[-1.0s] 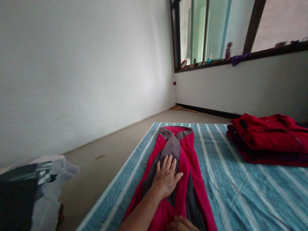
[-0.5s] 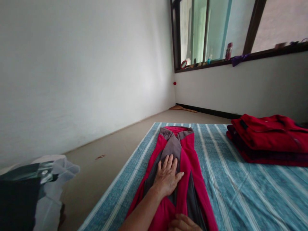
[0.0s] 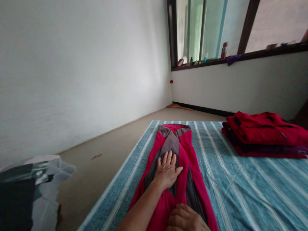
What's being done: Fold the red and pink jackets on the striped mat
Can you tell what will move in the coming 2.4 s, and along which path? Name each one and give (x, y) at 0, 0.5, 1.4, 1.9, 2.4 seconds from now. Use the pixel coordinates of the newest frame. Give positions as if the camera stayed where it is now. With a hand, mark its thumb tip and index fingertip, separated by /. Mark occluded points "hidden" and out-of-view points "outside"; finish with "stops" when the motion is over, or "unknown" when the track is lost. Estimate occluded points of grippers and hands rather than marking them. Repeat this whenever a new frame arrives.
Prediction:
left hand: (182, 167)/(175, 155) (183, 167)/(176, 156) (161, 185)/(169, 177) (128, 217)/(145, 202) (124, 228)/(140, 207)
right hand: outside outside outside outside outside/(188, 228)

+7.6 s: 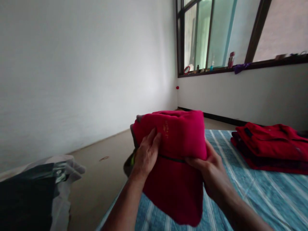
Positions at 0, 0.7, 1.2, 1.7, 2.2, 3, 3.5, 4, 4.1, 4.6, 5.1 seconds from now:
pink fleece jacket with grey panels: (170, 160) (189, 210) (184, 206) (183, 207) (179, 202) (177, 197) (178, 196) (181, 198) stops
left hand: (161, 137)/(159, 132) (168, 188)/(165, 180) (145, 187)/(145, 180) (151, 179)/(151, 175) (156, 176)/(155, 178) (173, 150)/(174, 150) (177, 149)/(175, 151) (177, 149)/(175, 152) (176, 151)/(172, 155) (159, 181)/(157, 178) (154, 177)/(153, 178)
right hand: (188, 162)/(191, 138) (230, 213)/(233, 199) (214, 212)/(209, 196) (165, 173)/(168, 159) (184, 161)/(184, 153) (188, 157)/(186, 151) (191, 155)/(190, 150) (183, 156)/(179, 153) (184, 156)/(181, 152) (185, 154)/(183, 151) (188, 154)/(185, 150)

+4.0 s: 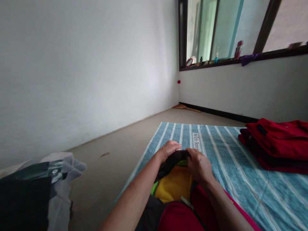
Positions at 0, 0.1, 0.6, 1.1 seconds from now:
left hand: (182, 148)/(179, 151) (180, 151)/(176, 154) (162, 183)/(160, 179) (156, 179)/(155, 180)
right hand: (189, 157)/(184, 152) (189, 156)/(185, 152) (191, 154)/(188, 150) (193, 154)/(191, 150)

